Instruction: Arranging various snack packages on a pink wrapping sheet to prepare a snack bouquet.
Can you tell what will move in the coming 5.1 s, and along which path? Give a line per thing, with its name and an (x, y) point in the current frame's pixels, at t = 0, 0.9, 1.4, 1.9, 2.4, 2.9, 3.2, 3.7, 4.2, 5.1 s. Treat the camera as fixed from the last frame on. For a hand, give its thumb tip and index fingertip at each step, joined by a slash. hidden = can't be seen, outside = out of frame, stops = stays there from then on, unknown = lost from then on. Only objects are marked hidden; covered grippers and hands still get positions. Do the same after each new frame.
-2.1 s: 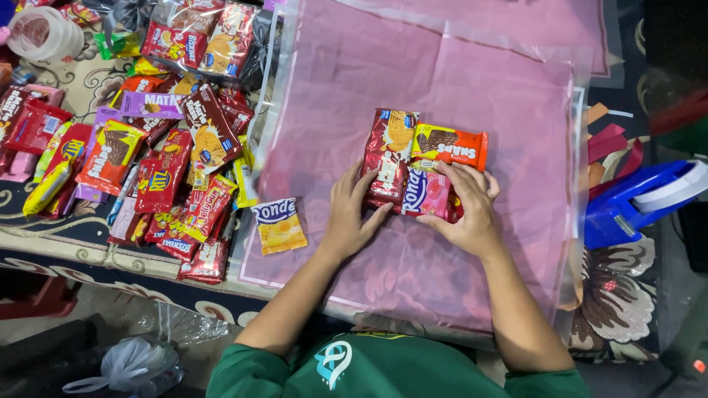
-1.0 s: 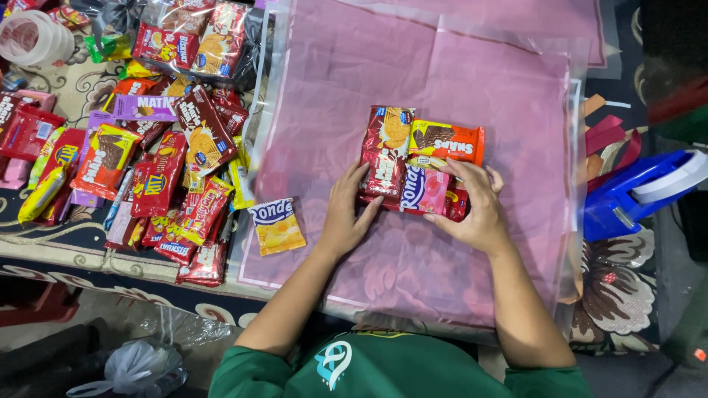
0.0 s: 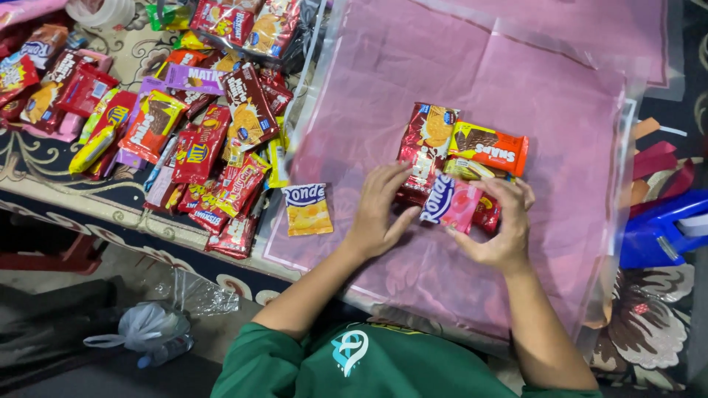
pink Ronde snack packet: (451, 203) (328, 167) stops
red and yellow JellyGum packet: (241, 185) (241, 185) (252, 170) (264, 190) (369, 220) (363, 222) (361, 224) (356, 229) (371, 234) (371, 234)
yellow Ahh snack bar: (278, 163) (278, 163) (278, 163) (278, 163) (278, 163) (278, 163) (276, 154) (262, 176) (402, 202) (475, 208)
left hand: (422, 209)/(414, 170) (321, 160)/(303, 135) (265, 184)/(248, 164) (262, 177)/(243, 158) (361, 211)/(350, 211) (278, 169)/(267, 165) (288, 165)/(270, 162) (266, 181)/(254, 181) (380, 206)/(393, 200) (418, 198)/(419, 166)
right hand: (448, 232)/(486, 185) (363, 250)/(357, 239) (363, 248)/(360, 239) (364, 248)/(361, 240) (369, 238)/(369, 212) (373, 231)/(369, 215) (374, 231)/(370, 215) (379, 236)/(375, 230) (428, 221)/(438, 171) (489, 224)/(491, 207)

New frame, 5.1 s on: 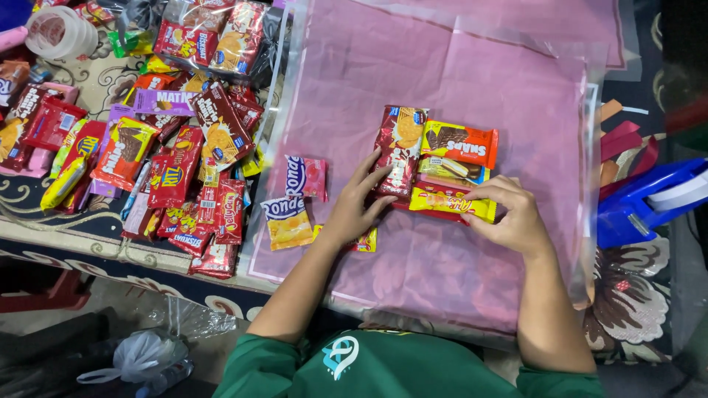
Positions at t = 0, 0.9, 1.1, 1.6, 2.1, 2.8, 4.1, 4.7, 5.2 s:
yellow Ahh snack bar: (253, 161) (253, 161) (253, 161) (253, 161) (253, 161) (253, 161) (231, 149) (315, 155) (410, 175)
left hand: (395, 198)/(393, 167) (394, 196)/(389, 161) (396, 198)/(387, 159) (391, 191)/(386, 162) (388, 192)/(383, 162) (240, 209)/(235, 200) (232, 215)/(227, 207) (243, 210)/(235, 201) (414, 187)/(404, 151)
right hand: (467, 217)/(466, 200) (453, 220)/(456, 194) (454, 219)/(459, 195) (460, 217)/(464, 201) (456, 220)/(462, 194) (332, 204)/(326, 197) (235, 159)/(235, 155) (348, 119)/(351, 118) (435, 147)/(437, 131)

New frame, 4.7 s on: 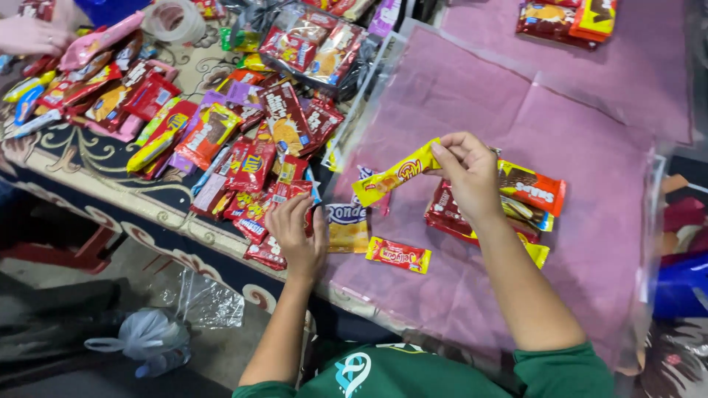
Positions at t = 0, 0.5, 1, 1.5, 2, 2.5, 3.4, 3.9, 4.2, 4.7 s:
yellow Ahh snack bar: (528, 250) (528, 250) (513, 245) (501, 242) (539, 241) (515, 240) (511, 242) stops
yellow Ahh snack bar: (400, 172) (485, 208) (486, 195) (465, 182) (452, 182) (445, 181) (451, 183) (453, 183) (454, 182) (459, 188)
left hand: (317, 210)/(313, 200) (487, 220)/(479, 185) (486, 198)/(472, 186) (473, 186)/(454, 168) (458, 181)/(446, 162) (451, 180)/(438, 162) (458, 183)/(443, 171) (459, 183)/(445, 166) (461, 182)/(446, 169) (468, 191)/(453, 173)
right hand: (436, 146)/(437, 145) (515, 187)/(518, 173) (531, 243)/(542, 220) (501, 252)/(503, 233) (530, 236)/(557, 215) (524, 244)/(535, 227) (514, 250)/(532, 233) (505, 253)/(509, 237) stops

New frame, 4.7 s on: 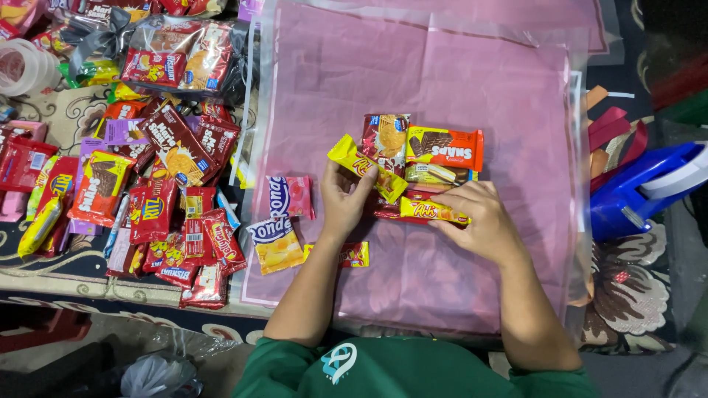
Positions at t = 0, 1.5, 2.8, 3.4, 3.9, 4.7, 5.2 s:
yellow Ahh snack bar: (368, 169) (453, 175) (444, 195) (443, 194) (443, 189) (444, 191) (441, 197)
left hand: (378, 170)/(360, 154) (429, 225)/(418, 179) (426, 234)/(419, 181) (396, 183)/(385, 156) (401, 182)/(386, 156) stops
right hand: (434, 223)/(434, 202) (480, 183)/(478, 165) (472, 190)/(464, 181) (471, 188)/(464, 180) (476, 186)/(470, 177) (473, 186)/(467, 178) (463, 188)/(453, 183)

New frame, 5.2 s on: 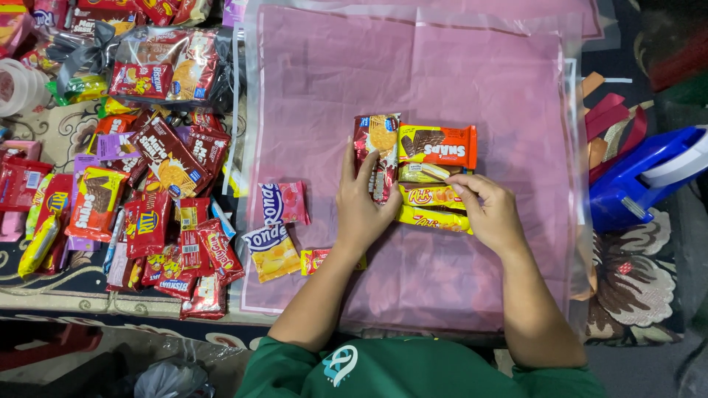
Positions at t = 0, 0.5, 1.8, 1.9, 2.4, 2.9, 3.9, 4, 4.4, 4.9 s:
left hand: (395, 188)/(378, 153) (399, 187)/(381, 157) (394, 188)/(386, 160) (394, 187)/(386, 160) (394, 186)/(387, 158) (397, 188)/(385, 156) (389, 180)/(385, 158) (389, 180)/(383, 157) (390, 180)/(374, 163) (410, 193)/(414, 167)
right hand: (457, 185)/(447, 180) (454, 188)/(460, 172) (436, 221)/(440, 207) (435, 219)/(438, 207) (432, 218)/(433, 205) (432, 218)/(431, 205) (430, 220)/(428, 206) (429, 219)/(428, 206) (430, 220)/(427, 204) (430, 223)/(431, 187)

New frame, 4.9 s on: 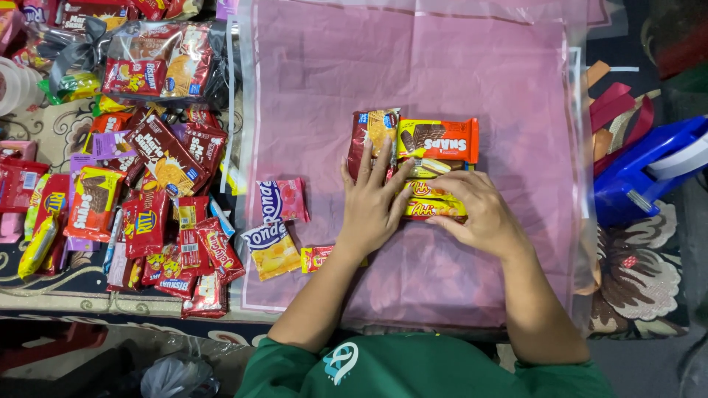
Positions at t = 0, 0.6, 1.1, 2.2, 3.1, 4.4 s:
red and yellow JellyGum packet: (321, 259) (321, 259) (321, 259) (321, 259) (321, 259) (451, 158)
left hand: (410, 189)/(414, 163) (414, 194)/(411, 173) (412, 192)/(410, 171) (406, 185)/(405, 162) (382, 180)/(384, 154) (413, 213)/(402, 175)
right hand: (431, 219)/(432, 183) (444, 227)/(447, 165) (444, 223)/(446, 168) (445, 224)/(449, 168) (445, 215)/(452, 171) (471, 157)/(475, 137)

